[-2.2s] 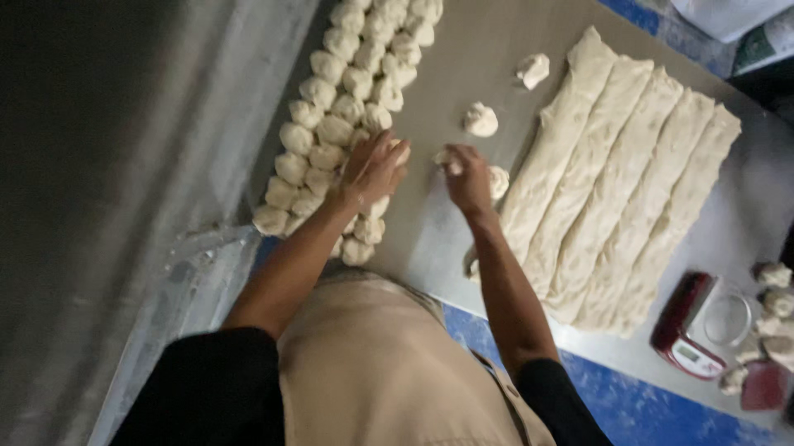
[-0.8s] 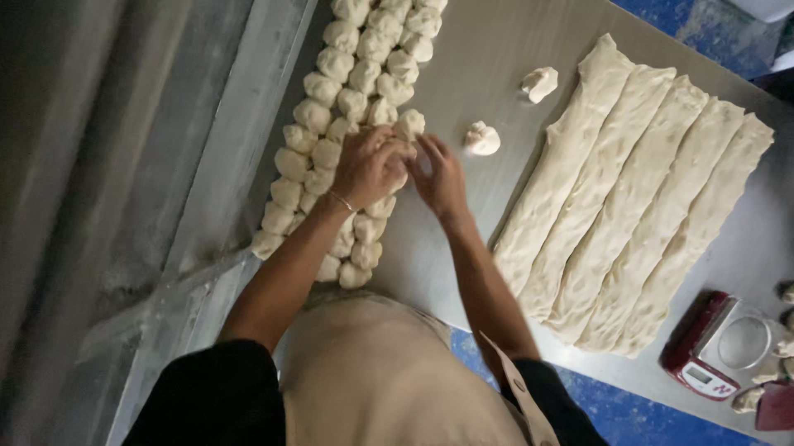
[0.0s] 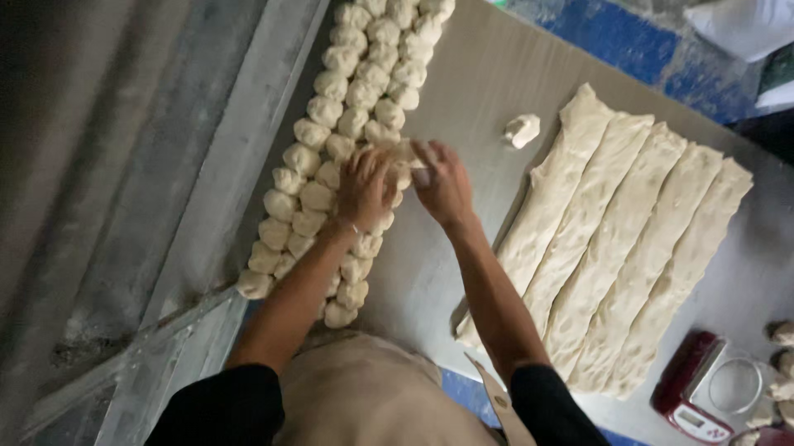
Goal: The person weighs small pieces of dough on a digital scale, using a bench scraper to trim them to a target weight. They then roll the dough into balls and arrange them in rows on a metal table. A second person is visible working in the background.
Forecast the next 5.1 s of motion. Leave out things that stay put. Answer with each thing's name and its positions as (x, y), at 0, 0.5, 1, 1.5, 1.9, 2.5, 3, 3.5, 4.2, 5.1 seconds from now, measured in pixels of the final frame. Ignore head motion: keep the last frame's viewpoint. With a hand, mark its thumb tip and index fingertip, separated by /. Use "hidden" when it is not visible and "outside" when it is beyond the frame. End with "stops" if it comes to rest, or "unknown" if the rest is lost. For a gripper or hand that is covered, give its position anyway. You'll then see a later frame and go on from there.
dark red dough scraper: (775, 445) (775, 445) (775, 445) (775, 445) (775, 445) (775, 445) (780, 435) outside outside outside
dough ball: (522, 130) (525, 117) (423, 115) hidden hidden hidden hidden hidden hidden hidden
dough ball: hidden hidden hidden hidden (759, 409) (759, 409) (759, 409) (759, 409) (768, 393) (740, 383)
small dough scrap strip: (745, 436) (745, 436) (745, 436) (745, 436) (745, 436) (745, 436) (745, 436) (745, 436) (745, 436) (749, 418)
left hand: (395, 178)/(396, 156) (420, 156)/(423, 143) (413, 169)/(417, 142) (452, 153)/(445, 114) (474, 178)/(462, 135) outside (761, 428)/(771, 412) (739, 416)/(739, 398) (784, 408)/(790, 399) (747, 425)/(743, 418)
right hand: (417, 168)/(414, 142) (510, 119)/(519, 98) (436, 136)/(457, 111) (574, 338)/(577, 336) (501, 441)/(501, 442) outside outside outside outside outside

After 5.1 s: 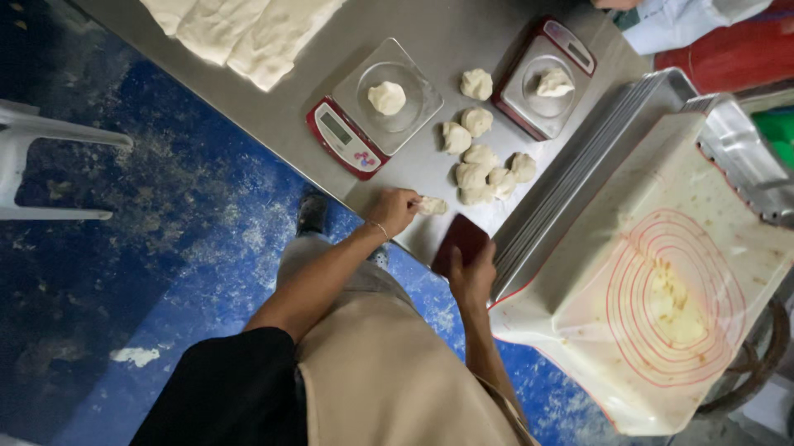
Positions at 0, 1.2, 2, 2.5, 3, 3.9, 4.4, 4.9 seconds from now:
dark red dough scraper: (460, 245) (436, 224) (404, 188) (413, 215) (411, 199) (453, 249) (446, 223) (417, 193)
dough ball: (387, 98) (387, 98) (387, 98) (385, 75) hidden hidden hidden hidden
left hand: (420, 204)/(419, 198) (414, 208)/(420, 204) (395, 190)/(390, 180) (403, 83)/(424, 43) outside (412, 138)/(401, 71) (413, 205)/(414, 198) (400, 197)/(409, 185)
right hand: (456, 245)/(484, 231) (434, 221)/(456, 211) (402, 197)/(420, 177) (409, 215)/(436, 194) (408, 195)/(431, 184) (455, 248)/(475, 234) (444, 223)/(467, 210) (414, 192)/(433, 180)

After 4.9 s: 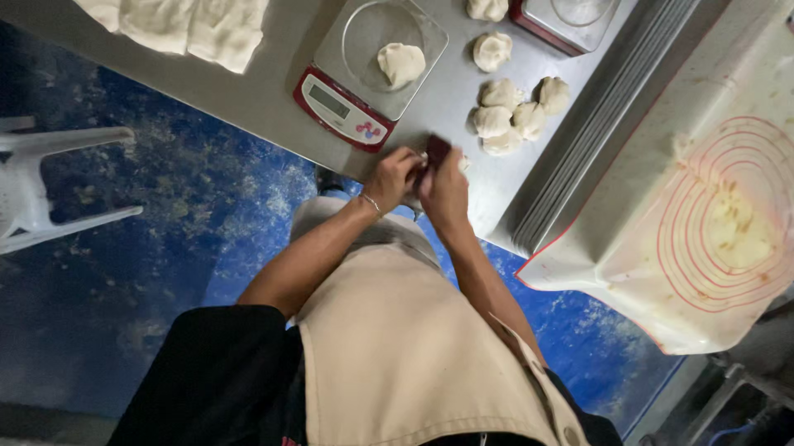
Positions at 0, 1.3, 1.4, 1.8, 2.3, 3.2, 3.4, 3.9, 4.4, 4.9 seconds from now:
dark red dough scraper: (434, 159) (441, 182) (434, 184) (452, 180) (458, 200) (492, 209) (460, 187) (425, 159) (458, 191) (443, 183)
dough ball: (401, 64) (401, 64) (401, 64) (396, 60) outside hidden hidden hidden hidden hidden
small dough scrap strip: (460, 162) (419, 168) (415, 166) (426, 164) (441, 162) (441, 162) (439, 164) (406, 167) (434, 168) (417, 174)
left hand: (417, 171)/(424, 156) (414, 172)/(413, 166) (416, 168)/(414, 152) (422, 74)/(434, 50) outside (426, 166)/(428, 144) (430, 182)/(436, 171) (409, 165)/(409, 159) (413, 152)/(417, 144) (402, 180)/(406, 178)
right hand: (431, 162)/(449, 144) (437, 186)/(457, 163) (431, 182)/(453, 159) (449, 181)/(477, 164) (457, 206)/(481, 187) (488, 216)/(512, 197) (457, 192)/(479, 173) (419, 161)/(444, 141) (449, 189)/(475, 176) (438, 188)/(463, 170)

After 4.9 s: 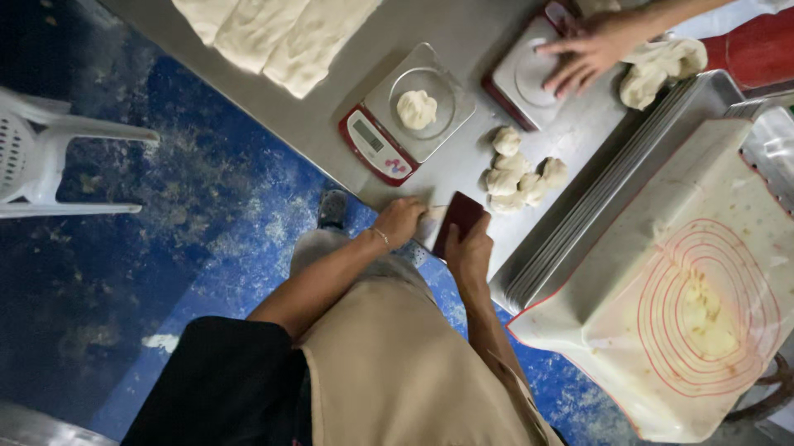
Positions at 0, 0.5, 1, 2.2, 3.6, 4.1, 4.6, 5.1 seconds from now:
dark red dough scraper: (458, 224) (448, 237) (467, 270) (437, 223) (409, 130) (429, 257) (447, 237) (459, 226)
dough ball: (506, 141) (506, 141) (506, 141) (506, 141) (506, 141) (506, 141) (506, 141) (426, 111)
left hand: (419, 217)/(423, 216) (442, 124)/(449, 97) outside (411, 221)/(416, 212) (403, 125)/(402, 114) (282, 138)/(279, 125) (329, 148)/(331, 142) (409, 212)/(409, 214)
right hand: (453, 227)/(477, 216) (445, 235)/(472, 218) (463, 270)/(487, 265) (431, 223)/(449, 209) (421, 146)/(425, 119) (426, 261)/(444, 236) (442, 236)/(466, 221) (428, 124)/(418, 93)

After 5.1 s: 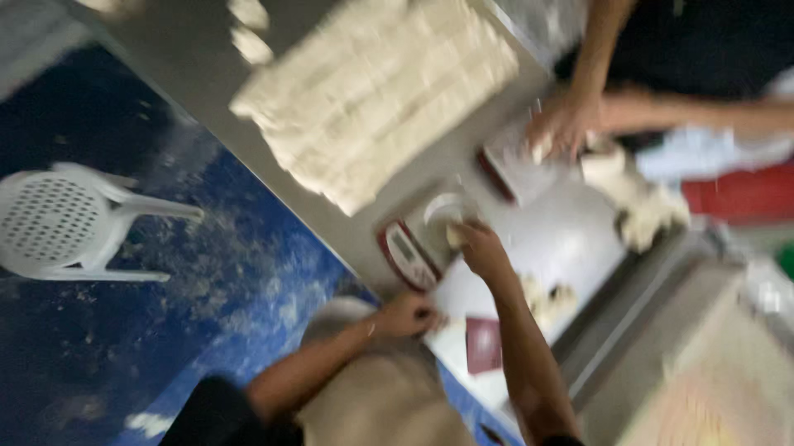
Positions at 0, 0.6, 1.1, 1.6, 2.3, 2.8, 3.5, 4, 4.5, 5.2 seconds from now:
dark red dough scraper: (484, 344) (484, 344) (484, 344) (484, 344) (494, 331) (484, 346) (483, 347) (474, 297) (428, 257) (510, 378)
dough ball: hidden hidden (532, 294) (475, 240) (508, 256) stops
left hand: (437, 321)/(436, 321) (375, 288)/(381, 287) (386, 279)/(386, 284) (422, 297)/(422, 295) (463, 311)/(471, 302) (443, 295)/(441, 287) (426, 218)/(427, 212) (433, 241)/(427, 240) (419, 234)/(416, 231) (467, 346)/(492, 324)
right hand: (458, 245)/(451, 220) (472, 216)/(485, 199) (538, 284)/(548, 283) (480, 242)/(487, 230) (493, 319)/(525, 313) (473, 339)/(499, 344) (474, 340)/(500, 343) (466, 297)/(485, 290) (438, 271)/(443, 252) (504, 368)/(524, 363)

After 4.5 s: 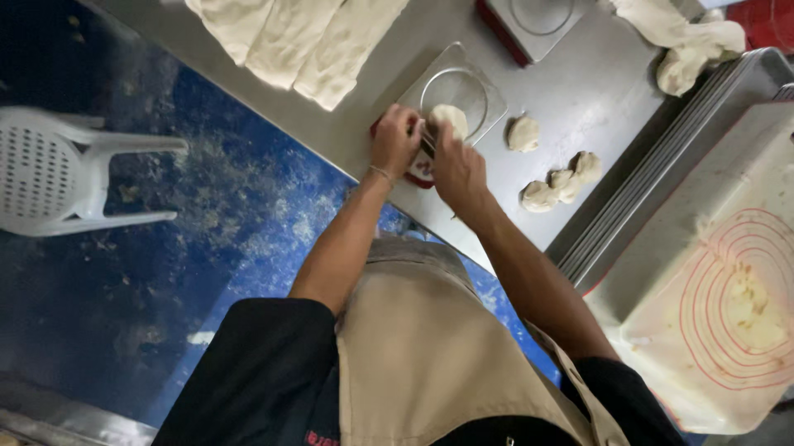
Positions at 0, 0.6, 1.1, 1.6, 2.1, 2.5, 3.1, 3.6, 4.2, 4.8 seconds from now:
dark red dough scraper: (429, 142) (529, 260) (506, 240) (489, 241) (516, 273) (502, 238) (505, 218) (510, 236) (501, 224) (455, 124)
dough ball: (448, 121) (448, 121) (427, 96) hidden hidden hidden hidden hidden hidden hidden
dough ball: (524, 134) (524, 134) (524, 134) (524, 134) (528, 126) (465, 114) stops
small dough scrap strip: (466, 210) (466, 210) (466, 210) (466, 210) (466, 210) (471, 210) (476, 208) stops
left hand: (417, 119)/(413, 115) (483, 234)/(508, 209) (444, 107)/(438, 75) outside (517, 124)/(536, 108) (461, 218)/(468, 203) (457, 150)/(452, 133) (476, 210)/(478, 203) (471, 205)/(473, 196) (441, 127)/(442, 120)
right hand: (444, 158)/(447, 135) (523, 250)/(545, 242) (505, 233)/(530, 221) (487, 235)/(511, 222) (510, 266)/(531, 259) (496, 236)/(514, 224) (498, 210)/(522, 195) (504, 228)/(526, 220) (495, 220)/(516, 211) (456, 141)/(466, 126)

